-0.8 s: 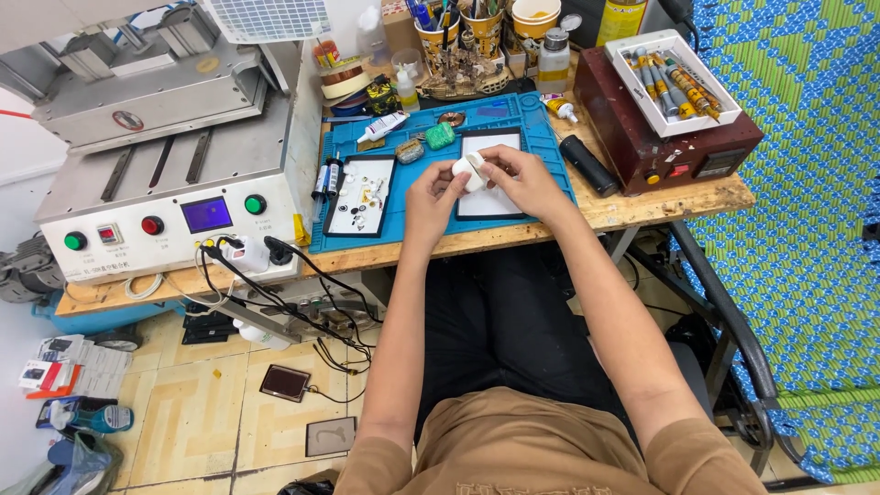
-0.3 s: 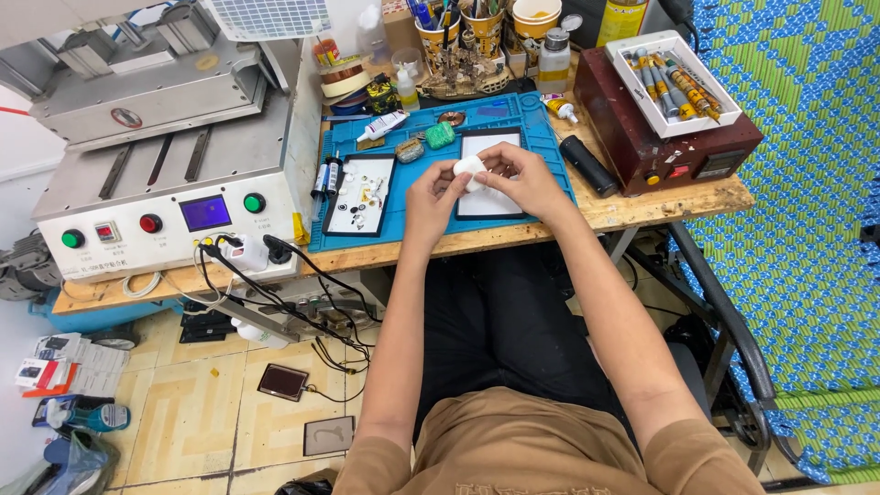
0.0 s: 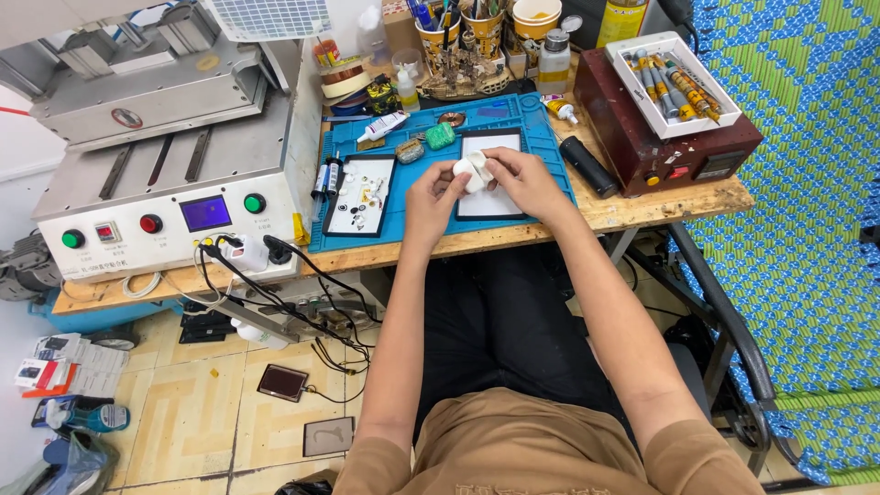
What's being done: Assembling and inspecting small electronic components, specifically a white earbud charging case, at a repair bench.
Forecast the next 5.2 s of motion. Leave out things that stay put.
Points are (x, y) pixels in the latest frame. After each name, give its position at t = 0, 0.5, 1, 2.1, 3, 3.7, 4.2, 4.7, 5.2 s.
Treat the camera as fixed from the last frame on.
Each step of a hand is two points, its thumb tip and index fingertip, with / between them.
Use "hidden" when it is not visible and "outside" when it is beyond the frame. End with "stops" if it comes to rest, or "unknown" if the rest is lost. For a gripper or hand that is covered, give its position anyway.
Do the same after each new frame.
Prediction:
white earbud charging case: (472, 170) (472, 170) (514, 138) (502, 153) (500, 156) (494, 159) stops
left hand: (469, 174)/(463, 163) (471, 175)/(464, 164) (396, 221)/(389, 215) (455, 175)/(449, 185) (459, 179)/(451, 181) (457, 172)/(458, 172) (472, 185)/(468, 182) (466, 184)/(467, 181) (437, 171)/(444, 164)
right hand: (487, 162)/(473, 157) (475, 182)/(477, 157) (513, 139)/(516, 125) (502, 155)/(508, 144) (498, 157)/(504, 147) (494, 160)/(499, 149) (491, 162)/(494, 149) (487, 166)/(492, 152) (505, 149)/(501, 142)

